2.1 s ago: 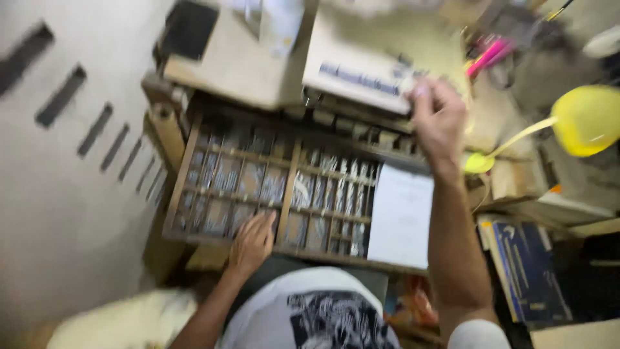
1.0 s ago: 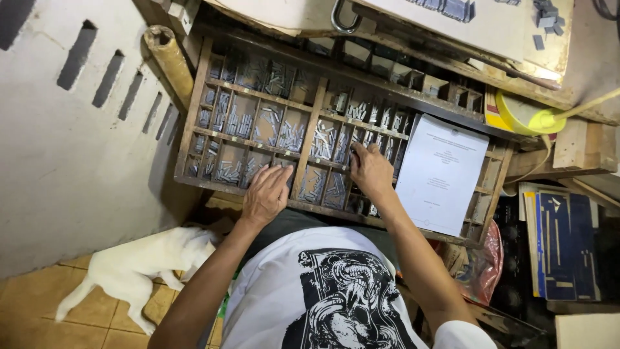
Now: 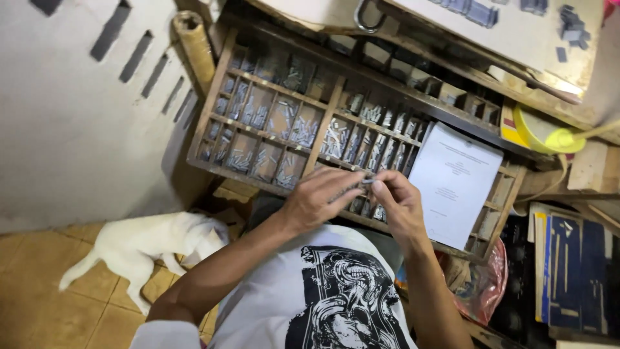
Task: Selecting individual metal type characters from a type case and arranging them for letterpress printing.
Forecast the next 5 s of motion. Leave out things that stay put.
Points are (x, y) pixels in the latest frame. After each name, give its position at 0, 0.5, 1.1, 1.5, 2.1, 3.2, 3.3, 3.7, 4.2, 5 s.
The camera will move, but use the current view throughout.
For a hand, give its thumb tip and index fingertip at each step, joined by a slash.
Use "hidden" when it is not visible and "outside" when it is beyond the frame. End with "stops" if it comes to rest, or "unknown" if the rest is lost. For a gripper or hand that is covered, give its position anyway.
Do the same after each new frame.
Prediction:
row of metal type: (367, 181) (352, 187) hidden hidden hidden hidden hidden hidden hidden hidden
small metal type piece: hidden hidden hidden hidden hidden (237, 160) (250, 158) (267, 170) (259, 163) hidden
left hand: (359, 192)/(364, 177) (351, 192)/(358, 177) (247, 206)/(258, 198) (230, 199)/(234, 191) (230, 197)/(234, 188) (211, 187)/(210, 174) (220, 182)/(215, 166) (243, 184)/(239, 167) (250, 185)/(255, 166) (245, 179)/(250, 167)
right hand: (373, 183)/(369, 181) (355, 190)/(353, 191) (235, 160)/(237, 159) (223, 159)/(232, 156) (221, 162)/(224, 162) (237, 155)/(235, 150) (255, 156)/(254, 150) (275, 170)/(274, 154) (269, 171)/(265, 161) (285, 127)/(288, 121)

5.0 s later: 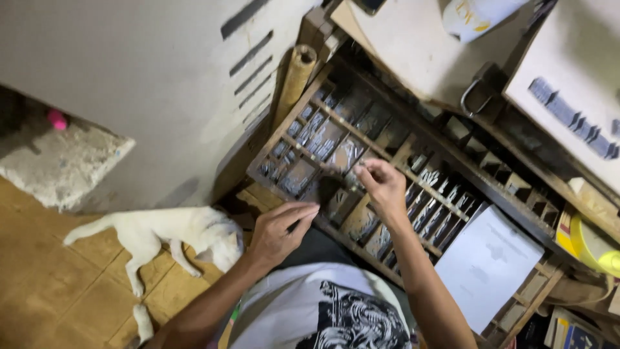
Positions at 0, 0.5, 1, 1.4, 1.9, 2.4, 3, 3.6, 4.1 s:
small metal type piece: hidden hidden hidden hidden hidden hidden hidden (421, 276) (434, 280)
left hand: (312, 213)/(322, 204) (347, 238)/(355, 225) (344, 238)/(352, 221) (345, 233)/(350, 216) (336, 239)/(339, 227) (324, 230)/(327, 227) (350, 232)/(351, 226) (415, 287)/(428, 280) (414, 292)/(429, 279)
right hand: (354, 169)/(359, 165) (382, 229)/(378, 223) (362, 236)/(354, 227) (365, 235)/(358, 218) (360, 234)/(352, 228) (315, 140)/(327, 143) (383, 219)/(378, 217) (428, 282)/(425, 275) (441, 288)/(438, 278)

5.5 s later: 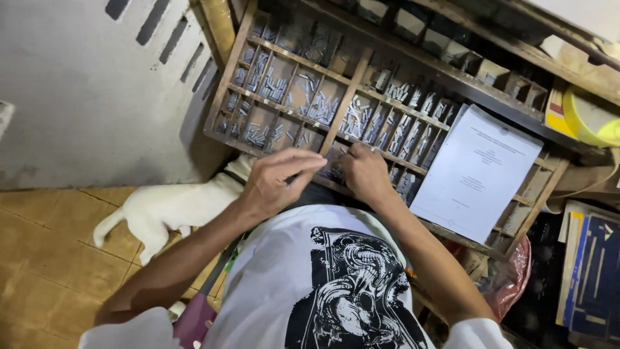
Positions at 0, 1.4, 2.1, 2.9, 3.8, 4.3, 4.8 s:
row of metal type: hidden (340, 189) hidden hidden hidden (338, 176) (307, 169)
small metal type piece: hidden hidden hidden (383, 145) (389, 152) (378, 171) hidden
left hand: (314, 166)/(324, 164) (334, 193)/(342, 179) (323, 193)/(337, 186) (326, 183)/(333, 177) (334, 182)/(341, 177) (337, 180)/(345, 163) (297, 177)/(305, 162)
right hand: (342, 163)/(343, 163) (382, 188)/(380, 183) (392, 157)/(391, 154) (388, 142)/(391, 144) (402, 143)/(398, 141) (382, 179)/(385, 171) (315, 172)/(315, 160)

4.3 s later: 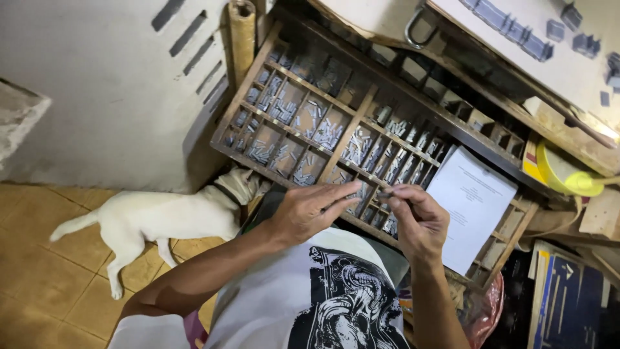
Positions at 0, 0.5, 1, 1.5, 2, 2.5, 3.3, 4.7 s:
row of metal type: (352, 196) (320, 187) (316, 185) (311, 183) (306, 181) hidden hidden hidden
left hand: (349, 199)/(361, 184) (310, 193)/(320, 180) (246, 207)/(250, 199) (237, 183)/(241, 172) (304, 183)/(310, 166) (324, 193)/(343, 180) (284, 189)/(289, 183) (405, 217)/(417, 213)
right hand: (387, 203)/(391, 195) (328, 190)/(327, 179) (238, 150)/(242, 146) (261, 144)/(260, 143) (331, 177)/(330, 170) (333, 188)/(331, 192) (319, 93)/(315, 100) (439, 238)/(440, 231)

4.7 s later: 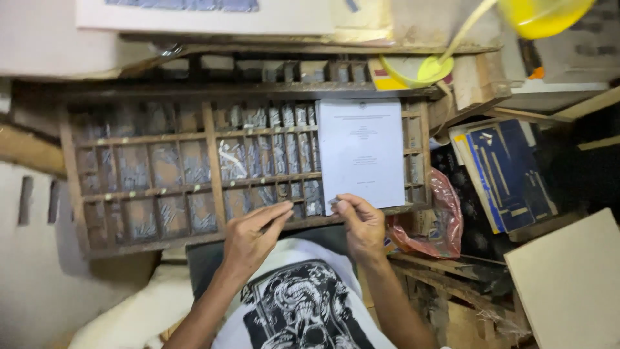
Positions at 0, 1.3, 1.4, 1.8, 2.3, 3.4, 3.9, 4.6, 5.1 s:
row of metal type: hidden (289, 219) (289, 219) (289, 219) (287, 219) (177, 254) (173, 238) (221, 215) (197, 240)
left hand: (286, 212)/(293, 202) (289, 222)/(287, 201) (289, 223)/(287, 202) (290, 223)/(288, 203) (288, 222)/(285, 201) (190, 251)/(188, 238) (183, 231)/(182, 217) (231, 212)/(224, 196) (209, 235)/(200, 221)
right hand: (342, 201)/(341, 193) (304, 213)/(293, 216) (305, 214)/(295, 215) (307, 220)/(298, 214) (309, 222)/(299, 212) (189, 171)/(192, 168) (196, 173)/(190, 160) (241, 204)/(242, 198) (207, 227)/(198, 220)

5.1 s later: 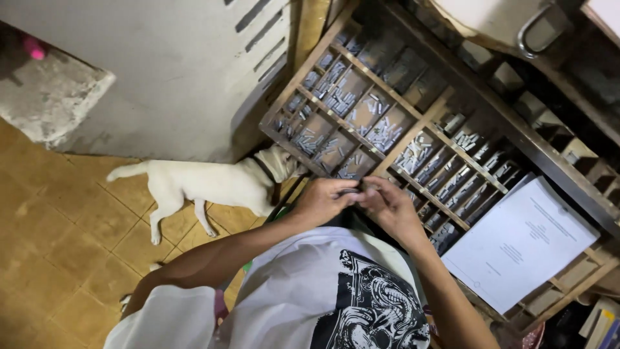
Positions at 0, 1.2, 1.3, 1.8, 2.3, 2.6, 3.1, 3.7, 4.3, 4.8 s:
row of metal type: (348, 191) (314, 193) (317, 193) (338, 181) (339, 188) (327, 193) (307, 191) (321, 190) (338, 185) (333, 187)
small metal type piece: hidden (334, 155) (348, 168) (365, 184) hidden hidden hidden hidden hidden hidden
left hand: (357, 196)/(359, 179) (329, 198)/(332, 189) (330, 198)/(334, 188) (343, 186)/(346, 167) (339, 193)/(347, 177) (330, 195)/(339, 179) (322, 193)/(327, 184) (335, 192)/(340, 181) (347, 190)/(351, 170) (337, 191)/(345, 171)
right hand: (370, 192)/(364, 179) (335, 160)/(334, 158) (349, 172)/(348, 166) (372, 190)/(376, 177) (346, 195)/(355, 183) (343, 190)/(344, 178) (328, 157)/(341, 149) (378, 175)/(375, 171) (381, 182)/(376, 180) (344, 177)/(345, 185)

